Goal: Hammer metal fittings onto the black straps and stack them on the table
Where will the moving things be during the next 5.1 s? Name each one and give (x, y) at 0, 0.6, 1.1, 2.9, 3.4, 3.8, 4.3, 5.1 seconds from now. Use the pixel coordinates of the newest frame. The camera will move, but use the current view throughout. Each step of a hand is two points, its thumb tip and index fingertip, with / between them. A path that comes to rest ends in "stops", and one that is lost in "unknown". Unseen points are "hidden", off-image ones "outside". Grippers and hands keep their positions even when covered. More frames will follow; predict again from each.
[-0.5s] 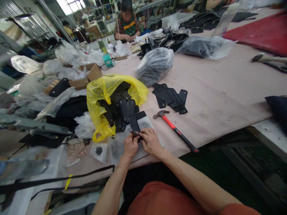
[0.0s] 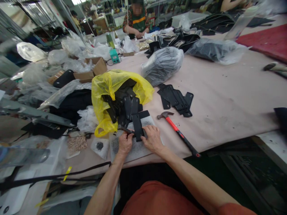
black strap: (138, 127) (138, 128) (138, 128) (138, 127) (138, 127) (138, 128) (172, 98) (176, 102)
right hand: (143, 136)/(142, 129) (143, 139)/(141, 137) (145, 137)/(144, 139) (213, 192)/(213, 190) (160, 142)/(160, 138) (136, 118)/(136, 112) (168, 88)/(169, 85) (141, 103)/(142, 100)

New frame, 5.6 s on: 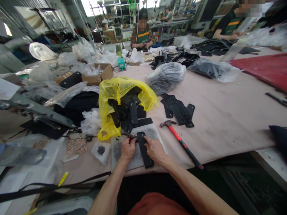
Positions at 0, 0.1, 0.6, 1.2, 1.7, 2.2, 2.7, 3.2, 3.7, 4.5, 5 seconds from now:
claw hammer with red and black handle: (181, 142) (181, 142) (181, 142) (181, 142) (180, 141) (180, 139) (187, 122) (186, 128) (183, 141) (184, 143) (184, 143)
metal punch tool: (129, 135) (129, 133) (135, 131) (139, 131) (141, 134) (142, 128) (143, 129) (143, 130) (141, 129) (133, 133) (133, 134)
black strap: (145, 150) (145, 150) (145, 150) (146, 149) (145, 151) (145, 151) (145, 151) (145, 151) (145, 151) (145, 149) (144, 142)
left hand: (134, 138)/(136, 136) (134, 136)/(136, 135) (139, 134)/(141, 132) (141, 134)/(143, 132) (141, 134)/(143, 132) (141, 134)/(144, 132) (142, 134)/(143, 133) (142, 135)/(143, 133) (142, 134)/(143, 133) (137, 136)/(139, 134) (138, 138)/(139, 136)
right hand: (146, 145)/(144, 138) (146, 145)/(144, 139) (146, 145)/(144, 138) (146, 145)/(144, 139) (180, 141)/(179, 138) (177, 135)/(178, 143) (177, 125)/(180, 132) (185, 124)/(186, 131) (177, 138)/(176, 134) (145, 169)/(144, 147) (144, 148)/(142, 136)

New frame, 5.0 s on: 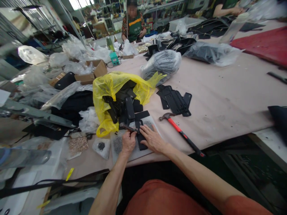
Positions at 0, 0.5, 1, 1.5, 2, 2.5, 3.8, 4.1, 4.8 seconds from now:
claw hammer with red and black handle: (181, 132) (181, 132) (181, 132) (181, 132) (181, 132) (178, 131) (178, 128) (173, 130) (178, 134)
metal punch tool: (129, 128) (127, 133) (129, 131) (131, 131) (133, 132) (137, 130) (141, 131) (140, 130) (137, 130)
black strap: (141, 135) (141, 133) (136, 125) stops
left hand: (135, 131)/(136, 130) (134, 136)/(136, 134) (135, 133)/(137, 131) (137, 134)/(139, 131) stops
right hand: (141, 140)/(139, 130) (146, 148)/(143, 135) (142, 138)/(141, 129) (144, 137)/(141, 128) (144, 137)/(141, 128) (169, 129)/(170, 124) (165, 129)/(173, 133) (173, 123)/(175, 128) (147, 134)/(144, 128)

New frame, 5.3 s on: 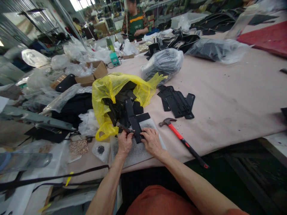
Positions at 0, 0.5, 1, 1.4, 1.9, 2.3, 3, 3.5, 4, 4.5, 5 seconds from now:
metal punch tool: (126, 128) (126, 131) (118, 133) (120, 132) (120, 132) (121, 132) (121, 131) (121, 131) (129, 128) (130, 128) (136, 128)
black strap: (136, 129) (137, 128) (133, 126) (170, 100) (174, 102) stops
black strap: (129, 108) (129, 108) (129, 108) (129, 108) (129, 108) (134, 108) (142, 146) (141, 145) (140, 145) (140, 145) (142, 147)
left hand: (132, 132)/(133, 131) (131, 134)/(133, 132) (125, 134)/(125, 133) (125, 134)/(127, 134) (125, 134)/(126, 133) (126, 133)/(127, 132) (126, 134)/(127, 133) (126, 134)/(127, 133) (134, 129)/(136, 128) (136, 130)/(137, 128) (138, 131)/(139, 128)
right hand: (143, 139)/(140, 134) (140, 140)/(140, 134) (138, 135)/(139, 128) (167, 109)/(168, 108) (126, 120)/(131, 113) (132, 115)/(131, 114) (140, 139)/(138, 142) (140, 151)/(143, 135) (138, 151)/(142, 134) (138, 151)/(143, 133) (159, 134)/(160, 127)

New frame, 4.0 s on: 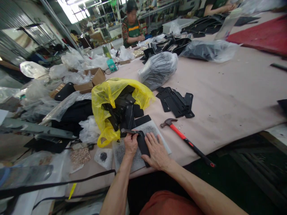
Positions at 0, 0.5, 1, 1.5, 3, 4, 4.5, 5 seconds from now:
claw hammer with red and black handle: (186, 139) (186, 139) (186, 139) (186, 148) (188, 134) (184, 138) stops
metal punch tool: (130, 131) (131, 132) (137, 131) (140, 129) (140, 130) (129, 135) (127, 134) (129, 139)
black strap: (143, 149) (144, 148) (146, 150) (146, 150) (146, 150) (144, 148) (142, 144) (143, 141)
left hand: (136, 133)/(137, 131) (138, 133)/(139, 131) (140, 134)/(141, 131) (140, 135)/(141, 132) (140, 134)/(141, 132) (134, 137)/(136, 135) (133, 136)/(134, 134) (134, 142)/(136, 139)
right hand: (142, 155)/(145, 137) (142, 155)/(145, 136) (162, 136)/(162, 128) (174, 140)/(176, 143) (177, 127)/(179, 133) (145, 157)/(142, 142) (144, 149)/(140, 139) (148, 157)/(145, 142)

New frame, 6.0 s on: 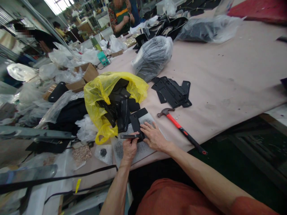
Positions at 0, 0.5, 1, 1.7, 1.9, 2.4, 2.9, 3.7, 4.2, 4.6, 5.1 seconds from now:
claw hammer with red and black handle: (181, 128) (181, 128) (183, 131) (172, 134) (182, 120) (178, 132) (183, 128) (183, 130) (183, 130) (183, 130) hidden
metal punch tool: (129, 136) (136, 135) (138, 133) (140, 133) (140, 132) (141, 135) (136, 133) (125, 133) stops
black strap: (136, 127) (136, 126) (136, 127) (136, 127) (136, 127) (136, 127) (136, 127) (137, 128) (139, 129) (168, 94) (167, 95)
left hand: (137, 137)/(138, 134) (139, 137)/(141, 133) (139, 137)/(141, 135) (140, 138)/(141, 135) (139, 137)/(141, 135) (140, 137)/(141, 135) (139, 137)/(140, 135) (130, 135)/(132, 133) (127, 135)/(129, 133) stops
right hand: (146, 139)/(139, 129) (145, 139)/(139, 130) (178, 132)/(180, 131) (157, 140)/(167, 144) (165, 132)/(169, 138) (161, 138)/(172, 140) (167, 129)/(165, 122) (143, 138)/(139, 130) (136, 119)/(134, 115) (162, 82)/(163, 79) (123, 104)/(123, 101)

